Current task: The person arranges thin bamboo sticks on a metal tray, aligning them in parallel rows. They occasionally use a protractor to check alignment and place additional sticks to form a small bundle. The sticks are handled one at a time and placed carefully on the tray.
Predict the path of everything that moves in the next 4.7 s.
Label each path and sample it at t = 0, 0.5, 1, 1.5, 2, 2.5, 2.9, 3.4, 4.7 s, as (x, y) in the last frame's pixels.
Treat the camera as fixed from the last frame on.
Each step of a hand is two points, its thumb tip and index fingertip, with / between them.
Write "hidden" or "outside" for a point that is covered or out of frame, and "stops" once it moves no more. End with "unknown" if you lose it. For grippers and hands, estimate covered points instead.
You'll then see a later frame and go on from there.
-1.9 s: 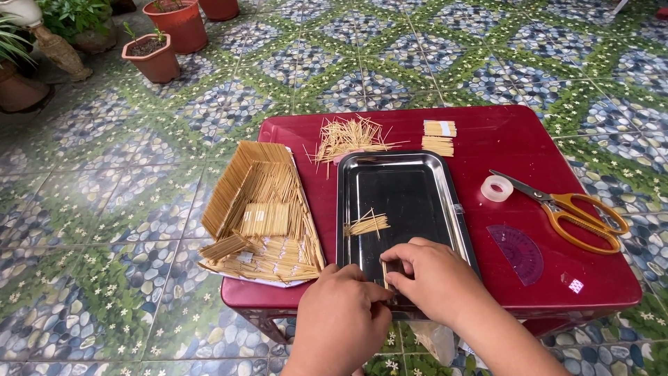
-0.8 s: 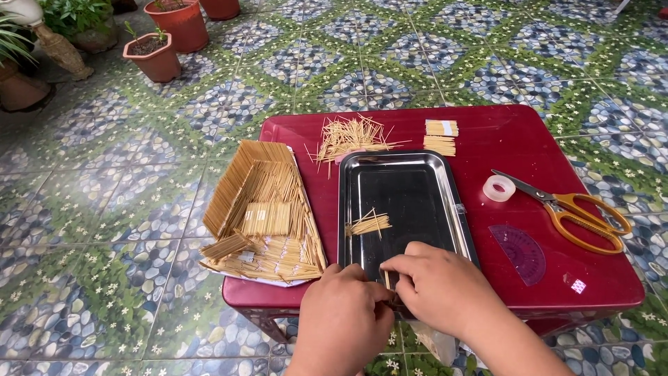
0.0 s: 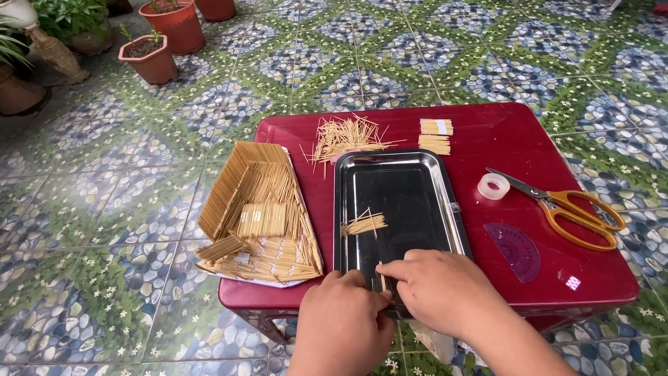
left hand: (383, 317)/(387, 308) (384, 318)/(381, 315) (382, 326)/(379, 314) (382, 325)/(378, 315) (380, 325)/(377, 321) (383, 326)/(377, 321) (382, 327)/(380, 321) (385, 323)/(384, 308) (383, 324)/(384, 312)
right hand: (406, 275)/(381, 268) (398, 285)/(402, 297) (403, 293)/(405, 302) (399, 292)/(404, 305) (402, 295)/(404, 310) (399, 290)/(404, 301) (399, 282)/(399, 290) (401, 279)/(390, 276) (407, 275)/(381, 264)

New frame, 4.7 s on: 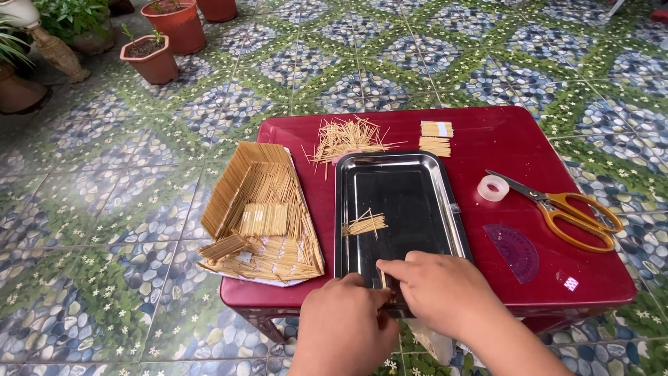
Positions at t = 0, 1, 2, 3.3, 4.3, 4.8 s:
thin bamboo stick: hidden hidden hidden hidden (425, 272) (409, 268)
left hand: (384, 323)/(384, 311) (382, 287)/(387, 283) (376, 284)/(384, 277) (375, 285)/(383, 277) (425, 289)/(417, 282) (411, 273)/(409, 276)
right hand: (408, 275)/(381, 264) (403, 241)/(396, 229) (394, 228)/(393, 229) (379, 221)/(389, 223) (427, 274)/(423, 273) (418, 275)/(409, 271)

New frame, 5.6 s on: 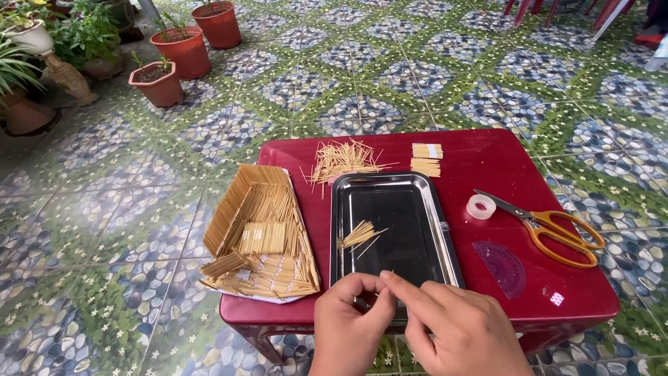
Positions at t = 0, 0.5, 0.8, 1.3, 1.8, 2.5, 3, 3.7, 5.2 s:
thin bamboo stick: hidden hidden (393, 291) (396, 291) (402, 295) (412, 293) (408, 287) (394, 284) (384, 298)
left hand: (390, 290)/(389, 298) (391, 295)/(390, 301) (389, 289)/(390, 291) (388, 290)/(389, 294) (405, 304)/(397, 309) (407, 306)/(405, 316) (403, 306)/(400, 319) (388, 299)/(388, 310) (364, 318)/(371, 306)
right hand: (418, 304)/(388, 269) (421, 306)/(384, 275) (416, 314)/(398, 287) (424, 306)/(403, 283) (408, 300)/(405, 304) (417, 283)/(414, 294) (415, 283)/(410, 276) (395, 279)/(395, 284) (383, 284)/(385, 286)

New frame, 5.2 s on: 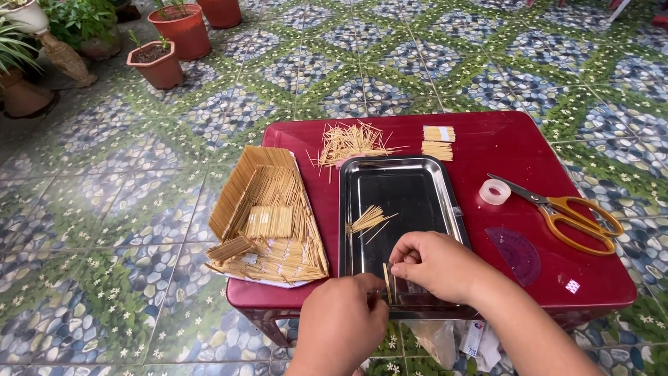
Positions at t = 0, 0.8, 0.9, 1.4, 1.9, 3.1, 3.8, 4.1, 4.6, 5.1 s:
thin bamboo stick: (395, 283) (389, 280) (389, 279) (389, 278) (387, 277) (387, 281) (387, 283) (387, 282) (387, 281) (386, 273)
left hand: (375, 303)/(381, 291) (377, 309)/(381, 313) (377, 309)/(383, 311) (378, 309)/(376, 318) (379, 310)/(380, 315) (384, 316)/(386, 315) (385, 322)/(387, 321) (385, 322)/(381, 325) (386, 323)/(382, 328) (384, 305)/(378, 311)
right hand: (394, 269)/(396, 272) (393, 271)/(391, 270) (394, 271)/(391, 269) (392, 273)/(389, 269) (391, 273)/(390, 270) (408, 276)/(388, 274) (408, 276)/(386, 272) (409, 275)/(387, 278) (409, 278)/(394, 282) (407, 288)/(408, 299)

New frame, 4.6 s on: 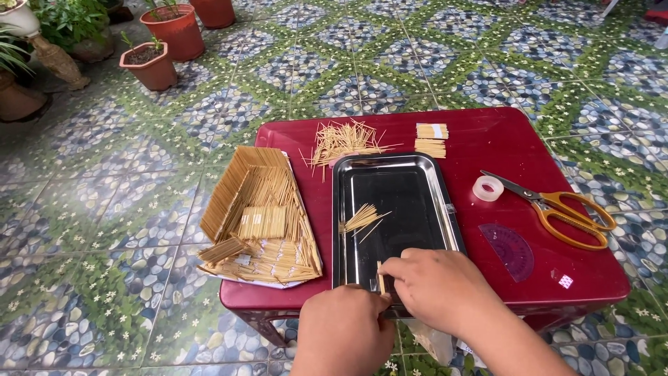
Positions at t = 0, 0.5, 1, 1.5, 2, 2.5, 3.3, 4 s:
left hand: (380, 322)/(376, 327) (378, 304)/(372, 310) (373, 298)/(381, 267) (375, 295)/(381, 268) (375, 298)/(382, 268) (374, 295)/(382, 268) (377, 289)/(383, 271) (373, 293)/(382, 268)
right hand: (402, 276)/(388, 281) (401, 286)/(402, 297) (400, 285)/(405, 298) (404, 292)/(406, 302) (401, 296)/(405, 310) (404, 302)/(402, 310) (397, 287)/(403, 299) (401, 303)/(402, 309)

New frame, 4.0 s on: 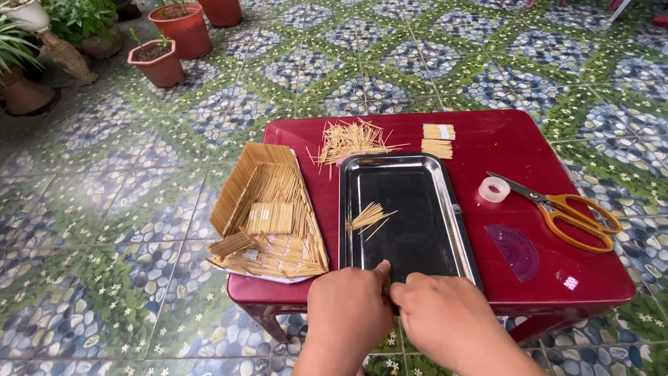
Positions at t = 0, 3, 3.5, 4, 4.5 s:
thin bamboo stick: hidden (393, 211) (411, 259) (413, 272) (406, 268)
thin bamboo stick: hidden hidden hidden (406, 255) (387, 258)
left hand: (379, 291)/(388, 266) (436, 340)/(457, 343) (414, 272)/(415, 272) (403, 270)/(404, 277) (398, 265)/(395, 277)
right hand: (406, 301)/(407, 307) (415, 218)/(420, 223) (421, 278)/(426, 280) (423, 275)/(399, 244) (421, 281)/(413, 262)

